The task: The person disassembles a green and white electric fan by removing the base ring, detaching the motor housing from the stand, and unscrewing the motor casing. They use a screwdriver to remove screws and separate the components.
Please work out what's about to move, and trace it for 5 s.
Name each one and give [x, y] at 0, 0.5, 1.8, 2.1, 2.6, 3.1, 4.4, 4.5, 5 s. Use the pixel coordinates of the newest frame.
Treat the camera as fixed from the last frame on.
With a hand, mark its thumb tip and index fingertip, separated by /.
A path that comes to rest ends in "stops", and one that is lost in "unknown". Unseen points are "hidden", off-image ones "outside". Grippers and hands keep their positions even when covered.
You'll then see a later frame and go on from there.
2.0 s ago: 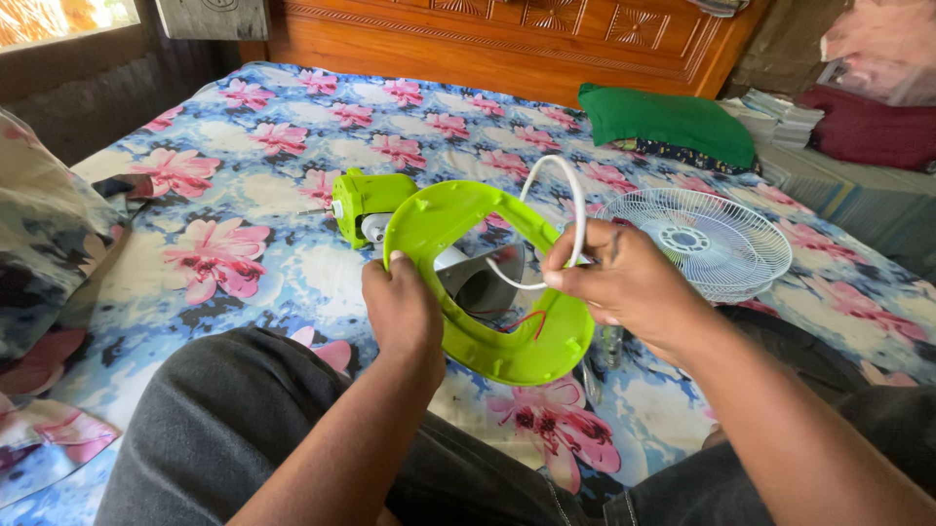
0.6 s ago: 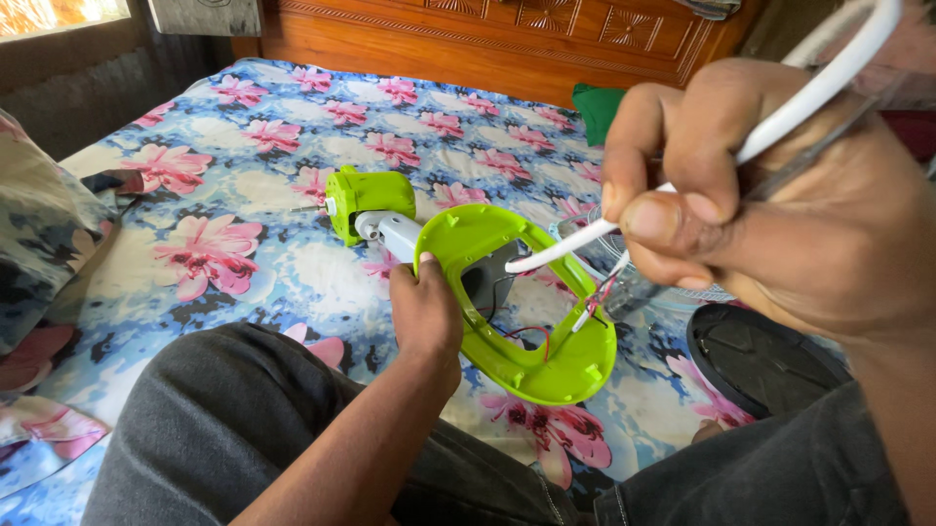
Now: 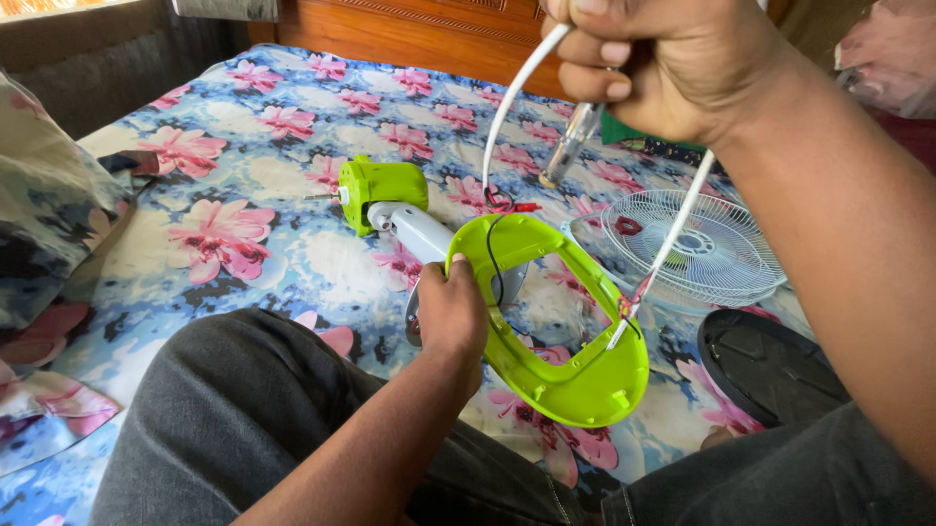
green oval plastic base ring: [547, 319] [547, 335] [545, 263] [557, 290] [566, 282] [545, 274] [864, 330] [846, 337] [805, 292]
white power cable: [563, 32] [466, 8] [628, 257] [555, 252] [578, 230] stops
clear-handled screwdriver: [576, 131] [507, 92] [658, 300] [547, 279] [627, 255] [694, 319] [728, 346] [715, 343] [685, 341]
left hand: [457, 260]/[461, 275] [462, 267]/[463, 278] [455, 223]/[471, 223] [460, 231]/[475, 248] [441, 242]/[464, 254] [435, 239]/[453, 237] [409, 229]/[433, 233] [406, 231]/[429, 234] [505, 248]/[485, 230]
right hand: [589, 5]/[590, 18] outside [615, 219]/[591, 213] [559, 227]/[557, 233] [626, 184]/[608, 182] [661, 229]/[654, 265] [789, 328]/[781, 321] [780, 332]/[772, 326] [751, 314]/[742, 308]

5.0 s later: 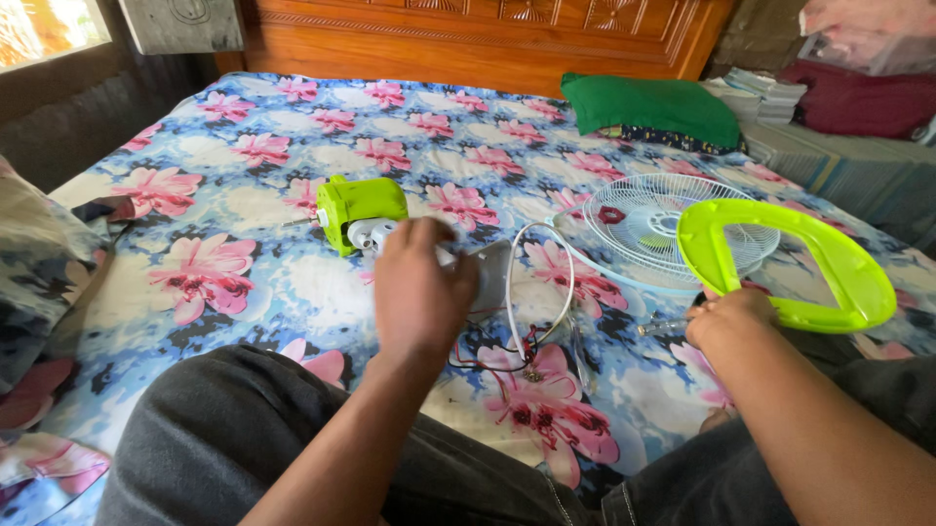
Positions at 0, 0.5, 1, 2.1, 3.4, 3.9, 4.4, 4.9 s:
green oval plastic base ring: [785, 264] [662, 208] [648, 215] [437, 243] [464, 241] [485, 262] [515, 281] [515, 277]
fan stand with green motor housing: [383, 238] [409, 240] [402, 232] [361, 212] stops
white power cable: [551, 229] [551, 229] [626, 276] [524, 256] stops
clear-handled screwdriver: [673, 326] [631, 325] [635, 324] [634, 377] hidden [626, 391] stops
bunch of small screws: [531, 376] [531, 376] [531, 376] [531, 376] hidden [602, 288] [598, 325] [597, 319]
left hand: [468, 255]/[447, 239] [533, 284]/[497, 253] [471, 252]/[470, 238] [382, 241]/[401, 239] [399, 247]/[423, 240] [425, 256]/[446, 253] [464, 272]/[483, 270] [454, 269]/[475, 268]
right hand: [736, 292]/[726, 287] [674, 265]/[670, 267] [668, 260]/[665, 262] [575, 324]/[580, 332] [558, 383]/[553, 379] [609, 279]/[604, 277] [606, 309]/[601, 306] [625, 277]/[622, 281]

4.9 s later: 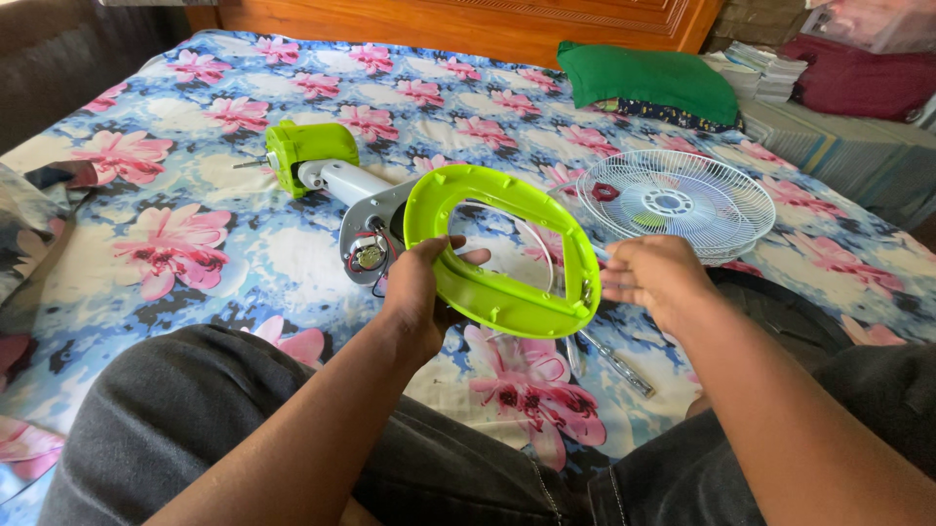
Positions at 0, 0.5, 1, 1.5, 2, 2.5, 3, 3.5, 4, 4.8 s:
green oval plastic base ring: [502, 250] [323, 154] [16, 280] [163, 303] stops
fan stand with green motor housing: [348, 183] [348, 183] [348, 183] [348, 183] [348, 183] [281, 93] [241, 59] [318, 121] [376, 157] [428, 206]
white power cable: [526, 226] [526, 226] [526, 226] [526, 226] [526, 226] [526, 226] [494, 155] [525, 218] [512, 192] [550, 191]
clear-handled screwdriver: [614, 362] [614, 362] [614, 362] [614, 362] [614, 362] [614, 362] [614, 362] [614, 362] [614, 362] [541, 239]
bunch of small screws: [585, 292] [466, 143] [218, 242] [263, 289] stops
left hand: [439, 241]/[461, 241] [254, 181]/[289, 169] [5, 306]/[43, 291] [9, 377]/outside [341, 166]/[338, 180] [310, 98]/[347, 135] [331, 59]/[349, 83] [386, 176]/[336, 157] [439, 227]/[370, 191] [464, 215]/[419, 182]
right hand: [613, 249]/[610, 253] [594, 251]/[587, 254] [542, 285]/[537, 285] [538, 295]/[532, 295] [520, 327]/[520, 314] [487, 261]/[502, 234] [511, 255]/[521, 235] [511, 316]/[518, 313] [601, 324]/[611, 330] [545, 252]/[525, 233]

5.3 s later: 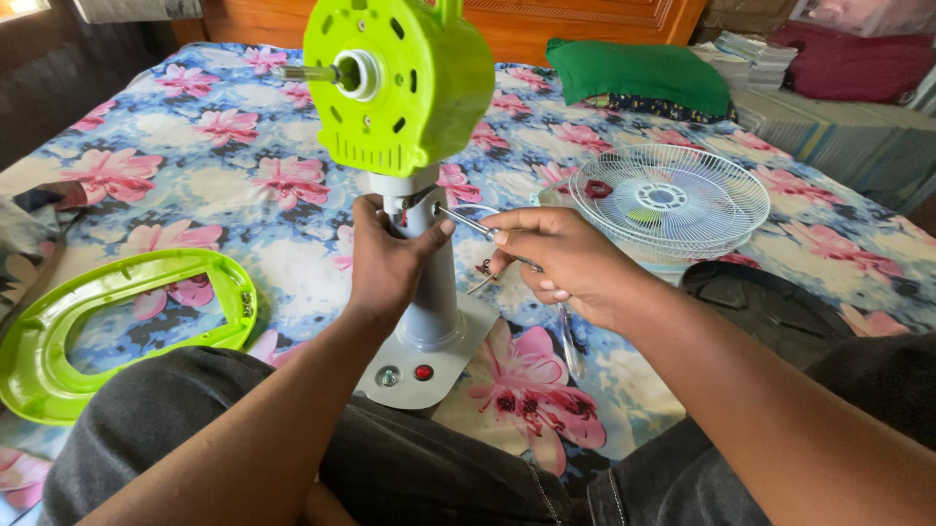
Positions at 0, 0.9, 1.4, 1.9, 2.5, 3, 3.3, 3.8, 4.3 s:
fan stand with green motor housing: [415, 219] [414, 217] [416, 222] [433, 224] [435, 218] [451, 222] [459, 219] [468, 216] [472, 211]
clear-handled screwdriver: [505, 244] [511, 253] [509, 253] [525, 253] [504, 223] [536, 251] [524, 228] [534, 224] [532, 222]
left hand: [449, 224]/[396, 201] [435, 218]/[400, 205] [441, 224]/[406, 207] [447, 229]/[426, 209] [447, 221]/[423, 203] [462, 223]/[441, 203] [474, 223]/[452, 203] [488, 217]/[462, 198] [489, 216]/[461, 198]
right hand: [502, 241]/[483, 229] [508, 243]/[485, 233] [502, 239]/[481, 242] [517, 235]/[486, 249] [515, 241]/[498, 225] [518, 238]/[493, 233] [525, 232]/[511, 219] [532, 229]/[519, 229] [535, 230]/[514, 234]

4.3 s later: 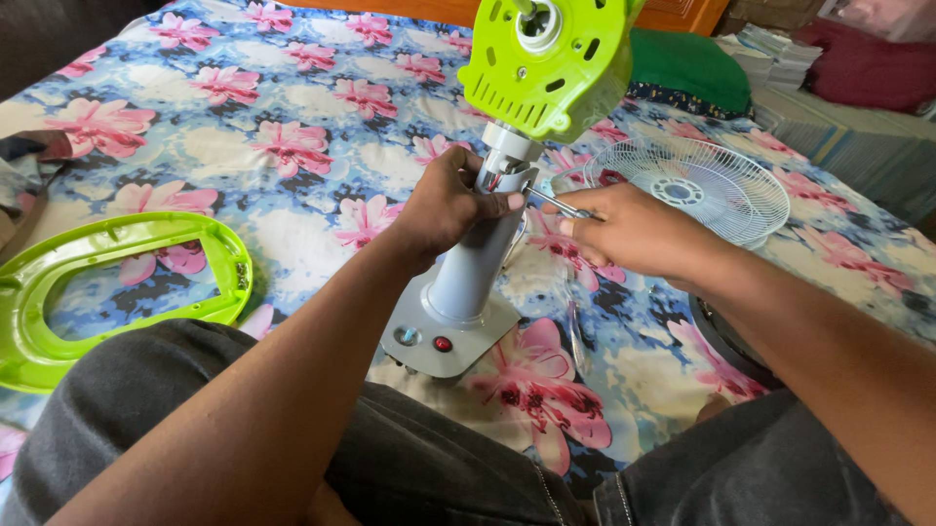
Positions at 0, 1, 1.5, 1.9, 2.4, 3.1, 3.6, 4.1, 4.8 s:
fan stand with green motor housing: [499, 193] [497, 196] [496, 196] [498, 195] [499, 196] [498, 198] [502, 197] [514, 196] [532, 201]
clear-handled screwdriver: [576, 213] [589, 241] [583, 229] [595, 237] [594, 241] [589, 246] [600, 237] [583, 226] [626, 258]
left hand: [522, 201]/[489, 179] [515, 204]/[494, 184] [514, 208]/[494, 184] [510, 206]/[491, 182] [513, 207]/[493, 184] [512, 210]/[492, 186] [514, 212]/[491, 187] [533, 217]/[506, 189] [551, 229]/[520, 192]
right hand: [570, 221]/[543, 222] [560, 219]/[541, 225] [581, 203]/[529, 212] [573, 210]/[553, 238] [569, 221]/[551, 244] [576, 212]/[546, 247] [576, 213]/[560, 241] [587, 234]/[593, 242] [587, 226]/[589, 247]

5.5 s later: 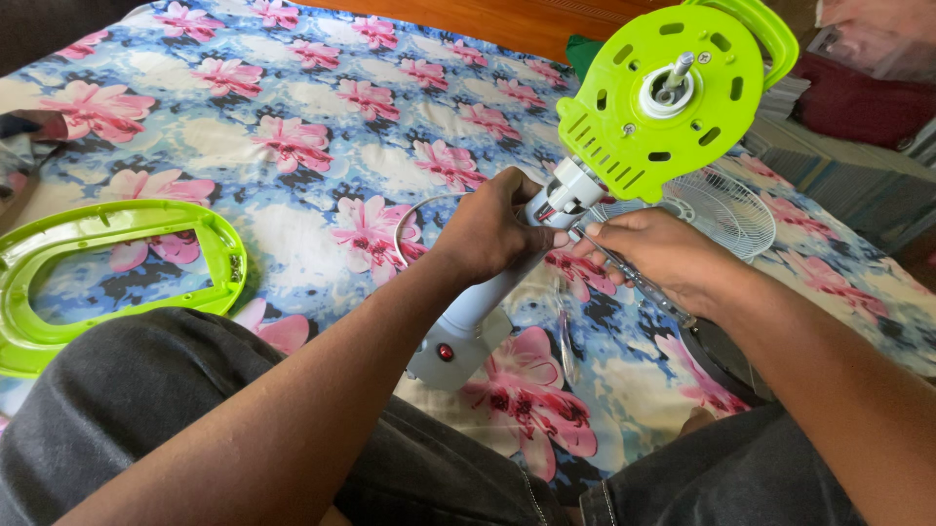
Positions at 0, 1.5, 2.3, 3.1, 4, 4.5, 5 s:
fan stand with green motor housing: [547, 215] [551, 211] [547, 219] [514, 200] [501, 197] stops
clear-handled screwdriver: [632, 275] [642, 281] [642, 292] [548, 332] [587, 238] stops
left hand: [565, 244]/[536, 205] [567, 244]/[541, 204] [567, 249]/[542, 208] [534, 217]/[502, 186] [517, 204]/[495, 179] stops
right hand: [589, 234]/[585, 256] [581, 239]/[579, 250] [573, 252]/[588, 250] [545, 301]/[536, 317] [594, 252]/[582, 267] [593, 250]/[603, 270] [599, 248]/[566, 255]

